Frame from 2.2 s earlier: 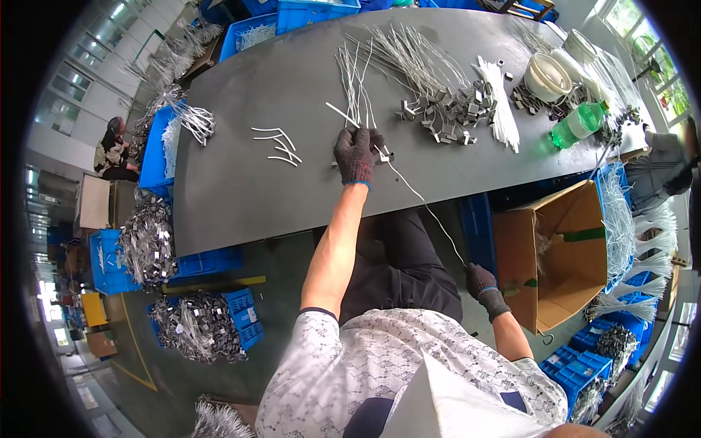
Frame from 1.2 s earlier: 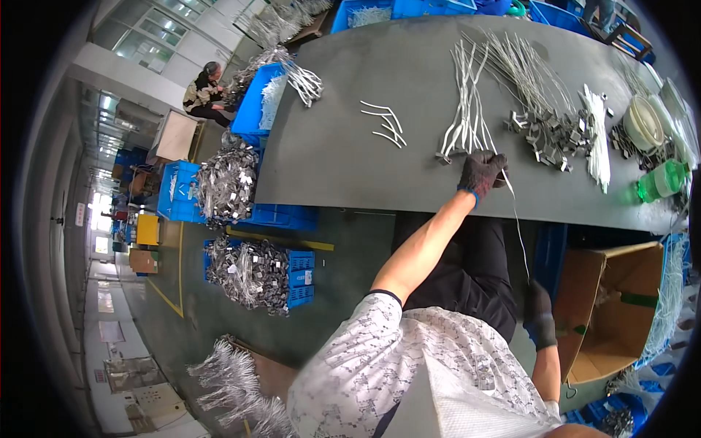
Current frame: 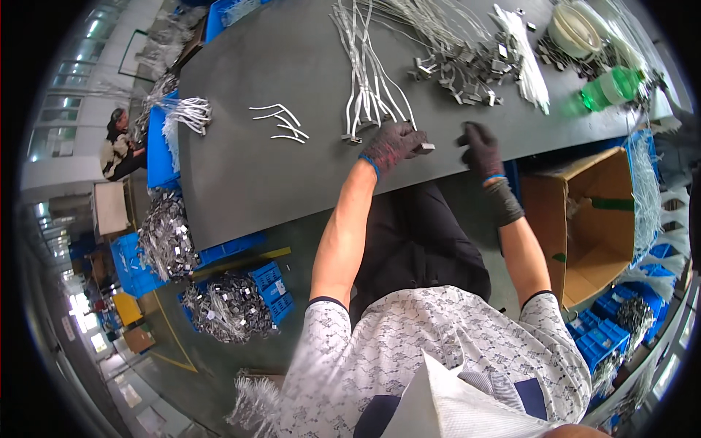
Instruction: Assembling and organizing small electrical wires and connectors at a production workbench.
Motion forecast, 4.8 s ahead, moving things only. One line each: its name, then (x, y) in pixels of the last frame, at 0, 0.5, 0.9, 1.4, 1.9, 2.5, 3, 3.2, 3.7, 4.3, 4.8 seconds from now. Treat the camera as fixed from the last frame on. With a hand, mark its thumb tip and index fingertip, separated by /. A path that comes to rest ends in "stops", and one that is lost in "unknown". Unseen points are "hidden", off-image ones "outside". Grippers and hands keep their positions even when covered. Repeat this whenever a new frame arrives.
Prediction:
thin wire with metal connector: hidden hidden (463, 63) (480, 101) (480, 128) (486, 186) (453, 173) (443, 178) (449, 172) (395, 124) (401, 72)
short white sleeve: (411, 116) (396, 107) (396, 107) (396, 107) (396, 107) (396, 107) hidden hidden hidden hidden hidden
short white sleeve: (294, 130) (292, 133) (290, 134) (289, 136) (341, 134) (452, 105) (377, 93) (334, 91) (382, 99) (395, 129) (431, 139)
left hand: (422, 134)/(418, 142) (306, 127)/(301, 135) (308, 137)/(301, 140) (306, 140)/(301, 144) (359, 144)/(360, 146) (469, 117)/(469, 119) (423, 115)/(427, 120) (365, 92)/(371, 97) (409, 114)/(410, 119) (387, 114)/(393, 110) (447, 152)/(446, 148)
right hand: (470, 127)/(466, 125) (495, 112)/(501, 104) (488, 122)/(495, 126) (491, 160)/(493, 149) (487, 182)/(488, 174) (502, 263)/(500, 261) (499, 250)/(497, 243) (504, 241)/(501, 236) (496, 235)/(496, 231) (467, 200)/(469, 202) (439, 161)/(455, 127)

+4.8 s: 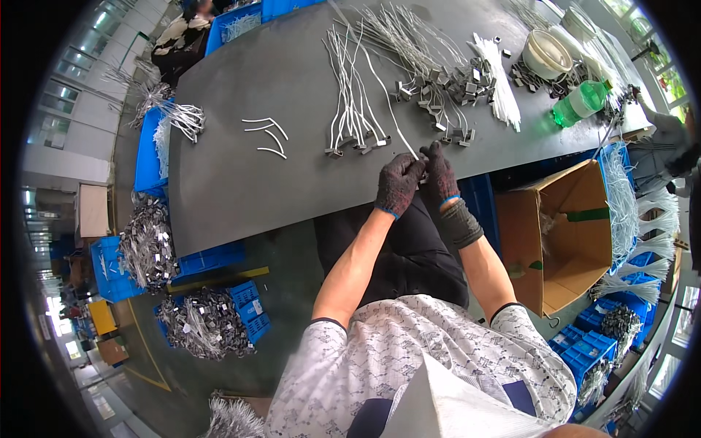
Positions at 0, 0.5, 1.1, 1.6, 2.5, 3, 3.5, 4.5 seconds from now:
thin wire with metal connector: (384, 91) (362, 92) hidden hidden hidden hidden hidden hidden
thin wire with metal connector: hidden hidden (436, 111) (454, 112) (468, 210) (431, 182) (408, 145) (361, 93)
short white sleeve: (409, 148) (378, 128) hidden hidden hidden hidden hidden hidden
short white sleeve: (272, 150) (272, 150) (272, 150) (274, 143) (443, 129) (382, 113) (402, 140) hidden
left hand: (423, 162)/(422, 160) (372, 131)/(371, 140) (281, 156)/(275, 162) (286, 155)/(284, 159) (449, 142)/(446, 144) (381, 114)/(386, 119) (408, 142)/(408, 147) (326, 129)/(326, 133)
right hand: (416, 174)/(430, 141) (440, 144)/(450, 138) (438, 167)/(436, 167) (473, 166)/(476, 165) (479, 293)/(479, 290) (469, 248)/(470, 245) (456, 228)/(457, 224) (441, 133)/(450, 134)

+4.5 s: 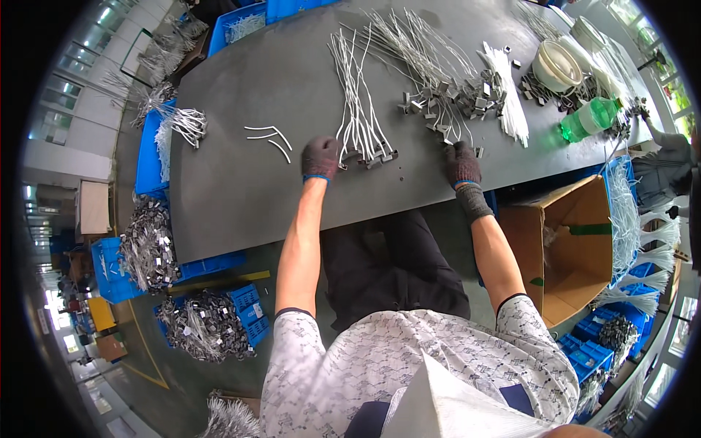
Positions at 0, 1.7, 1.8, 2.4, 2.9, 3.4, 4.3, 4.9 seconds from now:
thin wire with metal connector: (444, 99) (425, 198) (426, 198) (395, 125) (377, 108) (374, 103) hidden hidden
thin wire with metal connector: hidden hidden hidden hidden (456, 107) (453, 101) (495, 210) (438, 195)
short white sleeve: (282, 150) (350, 119) (385, 129) (423, 180) (386, 144) hidden hidden hidden
short white sleeve: (284, 138) (284, 138) (284, 138) (284, 138) (284, 138) (282, 136) (331, 127) (391, 120)
left hand: (331, 141)/(331, 145) (380, 128)/(383, 133) (403, 141)/(402, 150) (434, 187)/(436, 190) (394, 151)/(397, 159) (290, 143)/(285, 146) (404, 149)/(404, 149) (408, 134)/(409, 142)
right hand: (448, 147)/(457, 148) (471, 270)/(471, 268) (472, 273)/(471, 271) (430, 206)/(438, 181) (456, 161)/(463, 147) (472, 152)/(474, 160) (478, 292)/(478, 289) (472, 266)/(473, 266)

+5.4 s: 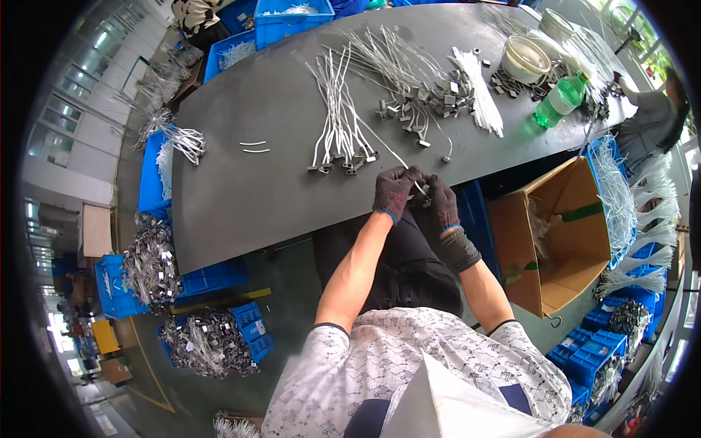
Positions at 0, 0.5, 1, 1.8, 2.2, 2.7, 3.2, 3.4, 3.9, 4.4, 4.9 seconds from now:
thin wire with metal connector: (373, 134) (353, 114) (360, 123) hidden hidden hidden hidden hidden hidden hidden hidden
thin wire with metal connector: (432, 117) (432, 117) (427, 110) (428, 130) (475, 197) (414, 196) stops
short white sleeve: (410, 173) (358, 141) hidden hidden hidden hidden hidden hidden hidden hidden hidden
short white sleeve: (253, 143) (253, 143) (247, 144) (271, 168) (315, 133) (316, 127) (351, 140) (323, 128) stops
short white sleeve: (255, 151) (255, 151) (263, 154) (275, 175) stops
left hand: (417, 169)/(420, 177) (371, 143)/(372, 156) (260, 143)/(258, 151) (282, 175)/(284, 178) (331, 149)/(331, 150) (339, 127)/(345, 132) (364, 138)/(367, 143) (355, 138)/(358, 142) (348, 139)/(353, 141) (351, 138)/(356, 141) (354, 136)/(359, 141)
right hand: (420, 197)/(424, 181) (416, 154)/(419, 148) (444, 145)/(448, 147) (448, 166)/(446, 167) (473, 279)/(474, 279) (467, 261)/(466, 260) (471, 266)/(472, 264) (469, 263)/(469, 261) stops

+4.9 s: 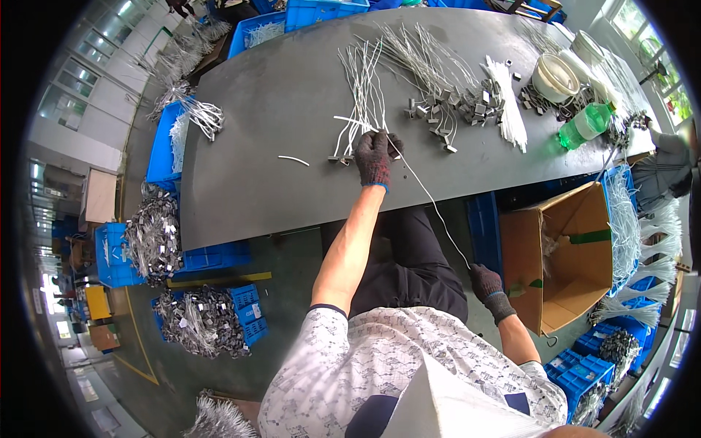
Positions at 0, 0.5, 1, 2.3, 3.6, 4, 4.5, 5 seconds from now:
thin wire with metal connector: (434, 201) (435, 202) (433, 204) (385, 110) (381, 108) hidden hidden hidden
thin wire with metal connector: hidden hidden hidden hidden (485, 228) (426, 186) (432, 201) (433, 200)
short white sleeve: (350, 120) (360, 121) (349, 123) (409, 158) hidden hidden hidden hidden
short white sleeve: (294, 159) (294, 159) (294, 159) (294, 159) (305, 160) (322, 142) (354, 108) (367, 118)
left hand: (382, 132)/(386, 137) (383, 134)/(387, 140) (378, 134)/(381, 137) (423, 167)/(425, 172) (313, 164)/(313, 168) (385, 122)/(386, 124) (377, 123)/(378, 127) (399, 140)/(399, 144)

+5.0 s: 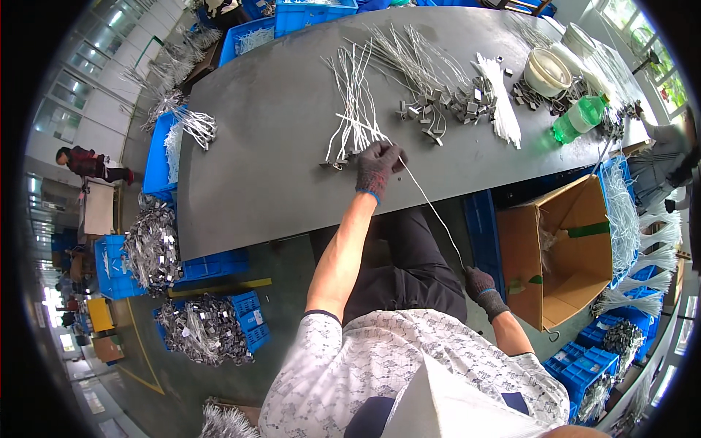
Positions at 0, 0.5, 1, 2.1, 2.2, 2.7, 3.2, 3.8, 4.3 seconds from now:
thin wire with metal connector: (428, 201) (426, 210) (427, 213) (373, 109) (373, 109) hidden hidden hidden hidden
short white sleeve: (357, 123) (349, 140) (401, 173) hidden hidden hidden hidden hidden hidden
left hand: (391, 143)/(391, 146) (385, 146)/(389, 152) (419, 177)/(416, 182) (351, 129)/(341, 130) (340, 145)/(335, 147) (366, 207)/(361, 206) (367, 201)/(362, 199) (343, 249)/(341, 248) (259, 316)/(263, 317)
right hand: (468, 276)/(467, 273) (469, 282)/(467, 278) (472, 285)/(469, 281) (449, 192)/(448, 189) (454, 206)/(451, 205) (420, 193)/(417, 192) (394, 188)/(393, 182) (393, 192)/(392, 185) (413, 246)/(415, 241)

